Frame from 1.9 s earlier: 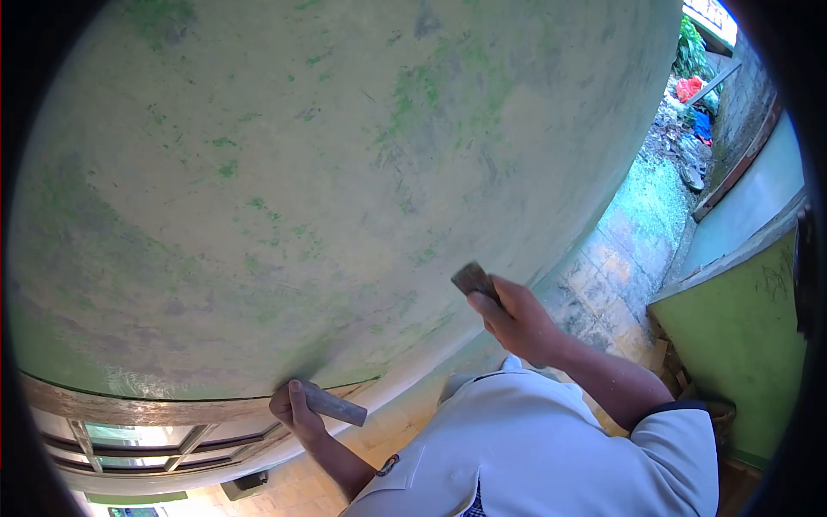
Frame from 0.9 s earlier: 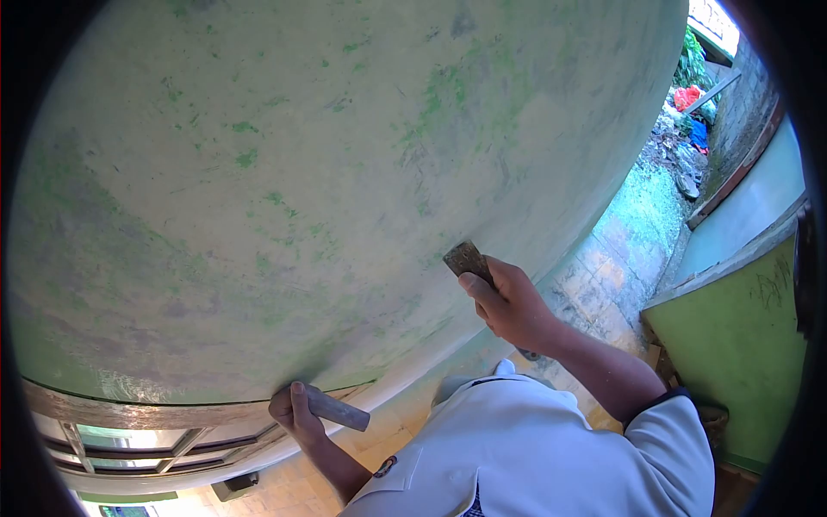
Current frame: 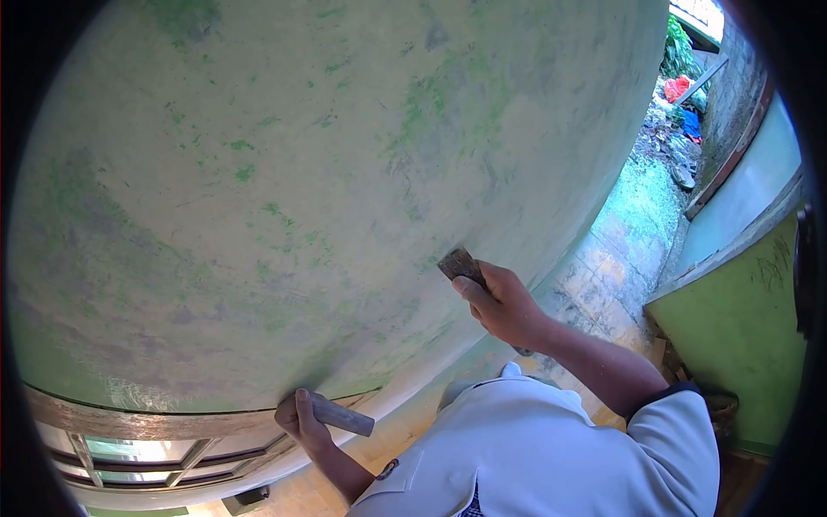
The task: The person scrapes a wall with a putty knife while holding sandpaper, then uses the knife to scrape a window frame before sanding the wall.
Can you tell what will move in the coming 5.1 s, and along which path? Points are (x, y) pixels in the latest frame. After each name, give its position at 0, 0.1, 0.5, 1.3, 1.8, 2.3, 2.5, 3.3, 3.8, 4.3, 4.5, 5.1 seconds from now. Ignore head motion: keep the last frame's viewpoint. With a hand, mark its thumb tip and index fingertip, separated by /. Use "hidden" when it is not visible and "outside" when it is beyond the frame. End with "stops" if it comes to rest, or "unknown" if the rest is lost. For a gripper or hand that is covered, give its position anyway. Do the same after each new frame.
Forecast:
metal putty knife with green handle: (482, 292) (488, 303) (483, 300) (481, 303) (481, 325) (487, 327) (485, 300) (488, 300) (483, 302) (488, 305) (484, 309) (481, 302)
right hand: (460, 283)/(472, 299) (465, 295)/(478, 309) (460, 291)/(472, 307) (463, 291)/(472, 305) (460, 318)/(471, 325) (466, 315)/(477, 326) (465, 288)/(475, 308) (469, 285)/(477, 300) (466, 287)/(473, 302) (471, 296)/(480, 310) (466, 305)/(476, 317) (466, 292)/(471, 308)

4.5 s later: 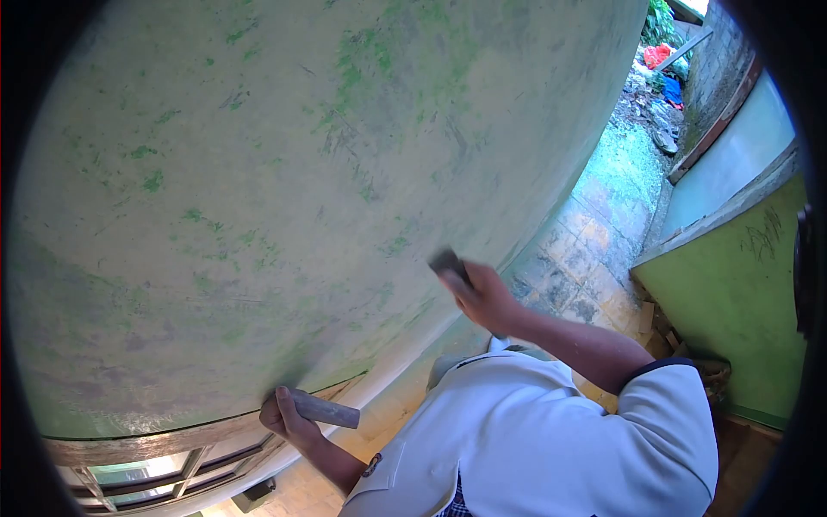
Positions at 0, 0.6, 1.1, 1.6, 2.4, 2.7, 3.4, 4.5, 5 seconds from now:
metal putty knife with green handle: (464, 287) (460, 281) (455, 291) (443, 318) (445, 312) (433, 300) (444, 319) (444, 317) (439, 311)
right hand: (444, 284)/(455, 296) (442, 271)/(449, 287) (435, 285)/(450, 297) (423, 311)/(440, 315) (426, 309)/(445, 314) (411, 299)/(430, 303) (424, 315)/(443, 317) stops

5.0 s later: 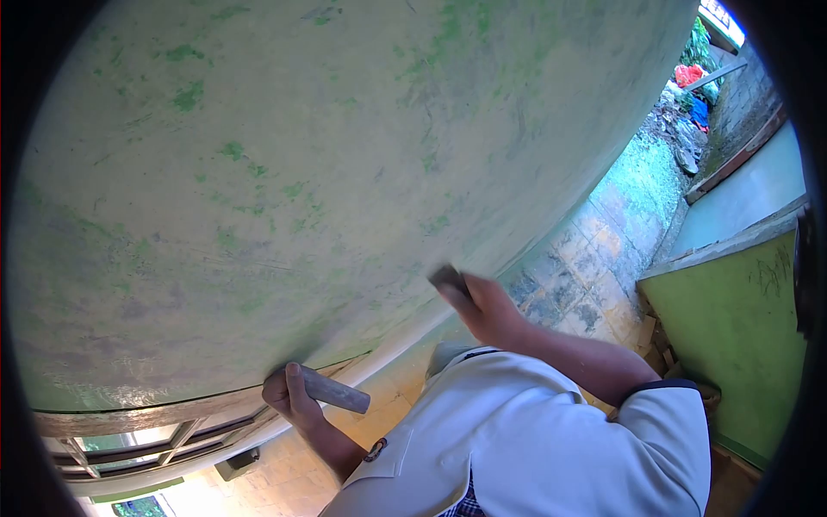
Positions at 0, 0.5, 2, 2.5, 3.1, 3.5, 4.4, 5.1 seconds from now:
metal putty knife with green handle: (464, 299) (455, 290) (495, 345) (481, 403) (437, 384) (399, 356) (405, 363) (409, 366)
curled gray sandpaper sheet: (332, 390) (331, 391) (331, 399) (364, 434) (339, 465) (331, 466) (338, 471) (339, 467)
left hand: (291, 364)/(304, 386) (287, 362)/(305, 382) (307, 372)/(312, 390) (349, 422)/(354, 425) (324, 459)/(330, 461) (315, 461)/(321, 463) (321, 465)/(327, 467) (322, 462)/(328, 463)
right hand: (448, 299)/(463, 304) (436, 286)/(453, 294) (492, 335)/(487, 342) (479, 398)/(475, 397) (425, 371)/(434, 383) (388, 343)/(398, 356) (387, 350)/(403, 366) (392, 352)/(409, 368)

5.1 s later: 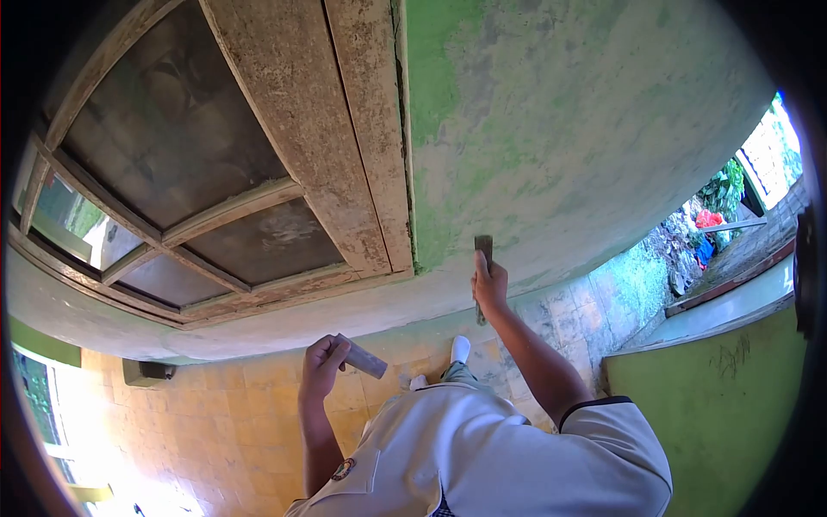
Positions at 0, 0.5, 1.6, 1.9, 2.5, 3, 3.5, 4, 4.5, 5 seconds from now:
metal putty knife with green handle: (483, 274) (481, 278) (480, 291) (481, 275) (481, 289) (481, 263) stops
left hand: (346, 343)/(348, 350) (348, 342)/(351, 348) (342, 354)/(344, 361) (341, 353)/(344, 360) (343, 352)/(346, 358) (342, 350)/(345, 357) (343, 350)/(346, 359) (340, 355)/(342, 363) stops
right hand: (478, 254)/(478, 279) (476, 258)/(477, 283) (469, 269)/(474, 289) (475, 254)/(477, 278) (472, 267)/(477, 290) (472, 249)/(476, 273) (475, 242)/(476, 267) (479, 234)/(479, 259) stops

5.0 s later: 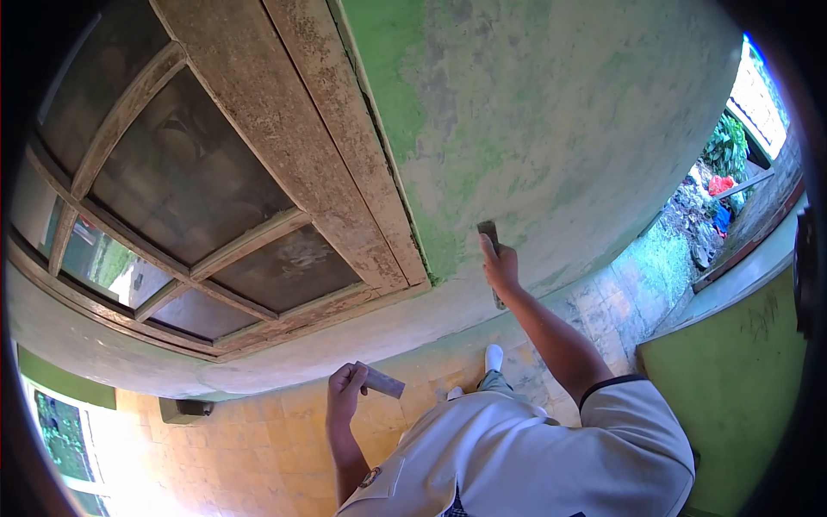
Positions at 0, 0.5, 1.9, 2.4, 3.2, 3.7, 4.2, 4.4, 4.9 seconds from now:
metal putty knife with green handle: (494, 261) (501, 269) (573, 362) (631, 352) (715, 175) (716, 149) (716, 149) (717, 142) (714, 135)
curled gray sandpaper sheet: (379, 381) (385, 379) (522, 347) (628, 314) (645, 180) (663, 167) (683, 174) (692, 182) (696, 187)
left hand: (363, 368)/(366, 376) (370, 366)/(372, 376) (516, 343)/(513, 339) (629, 317)/(624, 305) (641, 177)/(641, 174) (663, 162)/(656, 163) (686, 171)/(678, 172) (694, 177)/(685, 179) (697, 182)/(689, 182)
right hand: (484, 238)/(488, 264) (491, 246)/(494, 272) (565, 372)/(565, 370) (636, 370)/(632, 357) (708, 174)/(712, 171) (713, 153)/(717, 154) (723, 163)/(725, 161) (722, 153)/(724, 152) (719, 149)/(721, 148)

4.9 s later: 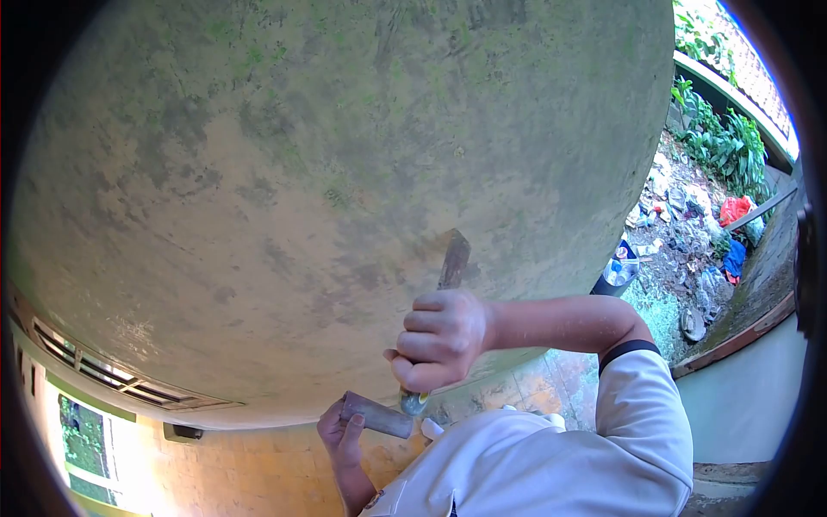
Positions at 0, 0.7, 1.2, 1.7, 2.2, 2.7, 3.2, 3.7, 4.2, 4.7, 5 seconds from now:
metal putty knife with green handle: (437, 317) (445, 359) (445, 340) (448, 322) (454, 340) (460, 337) (561, 257) (521, 250) (522, 249) (526, 261) (519, 254)
curled gray sandpaper sheet: (377, 415) (380, 408) (382, 405) (385, 405) (387, 404) (384, 400) (324, 370) (318, 353) stops
left hand: (358, 416)/(358, 406) (365, 408)/(365, 399) (365, 404)/(365, 395) (366, 404)/(368, 396) (369, 403)/(370, 395) (368, 400)/(367, 389) (289, 345)/(299, 348) (284, 318)/(296, 337) (285, 316)/(294, 341) (284, 314)/(293, 339) (285, 315)/(293, 332)
right hand: (402, 377)/(416, 372) (420, 405)/(431, 403) (424, 384)/(430, 381) (432, 371)/(434, 362) (445, 394)/(448, 386) (442, 398)/(449, 373) (682, 314)/(613, 270) (590, 270)/(560, 255) (565, 267)/(564, 264) (538, 272)/(547, 280) (548, 270)/(552, 276)

